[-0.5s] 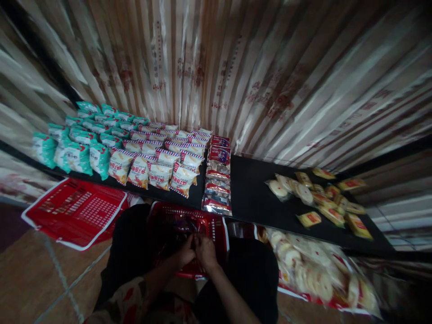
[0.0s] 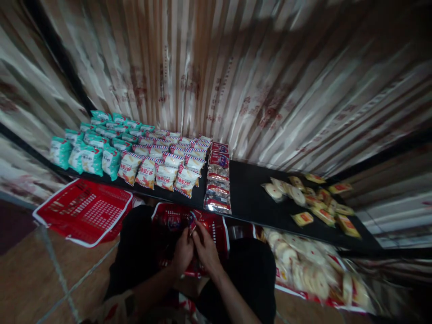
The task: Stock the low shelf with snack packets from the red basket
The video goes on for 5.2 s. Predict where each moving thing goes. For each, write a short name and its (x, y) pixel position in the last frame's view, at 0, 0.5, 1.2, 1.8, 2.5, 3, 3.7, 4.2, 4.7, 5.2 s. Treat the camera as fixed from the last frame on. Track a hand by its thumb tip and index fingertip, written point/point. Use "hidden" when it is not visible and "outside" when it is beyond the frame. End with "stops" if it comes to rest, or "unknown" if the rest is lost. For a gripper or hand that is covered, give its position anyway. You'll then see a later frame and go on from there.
red and silver snack packet: (192, 225) (199, 222) (219, 221) (223, 185) (221, 181) (221, 182) (221, 180) (224, 180) (221, 185) (221, 190)
left hand: (190, 236)/(193, 228) (196, 231)/(199, 224) (211, 233)/(213, 219) (219, 192)/(220, 182) (217, 188)/(217, 179) (218, 187)/(214, 176) (217, 194)/(214, 181) (220, 199)/(220, 183) (220, 200)/(215, 183) (221, 200)/(216, 184)
right hand: (195, 232)/(194, 222) (200, 238)/(200, 222) (228, 225)/(220, 222) (232, 182)/(236, 176) (229, 180)/(230, 175) (225, 181)/(229, 176) (227, 195)/(228, 188) (228, 186)/(225, 177) (214, 174)/(215, 167) (215, 174)/(215, 167)

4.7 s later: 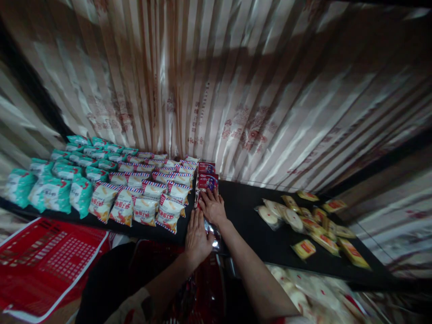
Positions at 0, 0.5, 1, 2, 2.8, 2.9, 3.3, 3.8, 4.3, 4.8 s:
red and silver snack packet: hidden hidden hidden hidden hidden hidden (172, 284) (166, 271) (201, 263) (218, 210)
left hand: (208, 234)/(202, 213) (208, 234)/(203, 213) (208, 233)/(203, 213) (201, 239)/(205, 225) unknown
right hand: (201, 201)/(202, 192) (201, 201)/(202, 192) (199, 190)/(202, 182) (213, 239)/(211, 228) (175, 283)/(170, 265) (177, 283)/(171, 269) (178, 279)/(171, 273) (172, 284)/(168, 275) (212, 267)/(204, 263) (229, 215)/(232, 206)

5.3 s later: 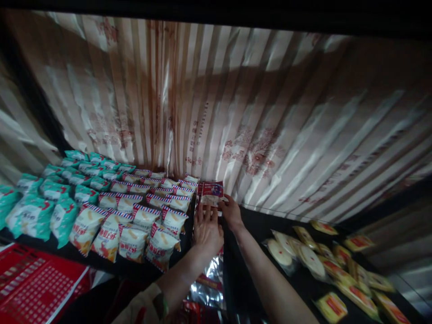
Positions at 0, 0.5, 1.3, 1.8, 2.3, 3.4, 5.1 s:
left hand: (219, 227)/(216, 208) (215, 219)/(209, 205) (213, 216)/(210, 205) (212, 217)/(209, 203) (212, 218)/(209, 203) (215, 217)/(211, 206) unknown
right hand: (220, 200)/(222, 194) (217, 199)/(216, 194) (214, 199)/(213, 200) (203, 191)/(204, 184) (201, 191)/(202, 188) (216, 192)/(213, 189) outside

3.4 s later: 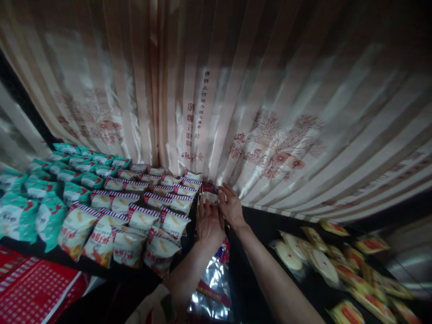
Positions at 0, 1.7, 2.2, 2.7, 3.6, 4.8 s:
red and silver snack packet: hidden hidden outside outside outside (220, 208)
right hand: (221, 191)/(218, 187) outside outside outside/(147, 323) outside (233, 197)/(231, 195)

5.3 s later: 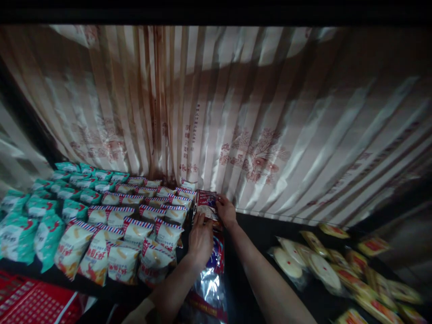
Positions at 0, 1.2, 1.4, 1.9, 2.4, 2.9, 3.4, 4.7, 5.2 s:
red and silver snack packet: hidden hidden hidden hidden hidden hidden outside outside (222, 266)
left hand: (207, 227)/(214, 221) (209, 241)/(213, 228) (207, 258)/(212, 243) (207, 282)/(210, 261) outside unknown
right hand: (218, 202)/(217, 196) (209, 204)/(208, 201) (215, 212)/(213, 207) (215, 289)/(210, 272) outside outside outside outside (237, 247)/(233, 241)

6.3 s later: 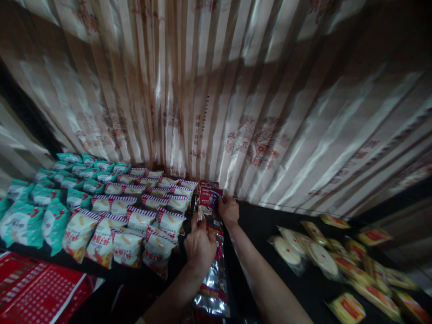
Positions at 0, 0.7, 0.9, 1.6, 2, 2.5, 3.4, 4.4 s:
left hand: (209, 233)/(208, 219) (214, 242)/(213, 223) (215, 243)/(213, 224) (215, 243)/(211, 224) (217, 231)/(215, 213) (217, 228)/(214, 211) (214, 226)/(211, 207) (210, 225)/(207, 208)
right hand: (221, 198)/(221, 199) (208, 198)/(208, 192) (203, 201)/(204, 193) (226, 221)/(229, 212) (232, 224)/(229, 217) (228, 218)/(221, 212) (226, 203)/(218, 198) (227, 217)/(218, 211)

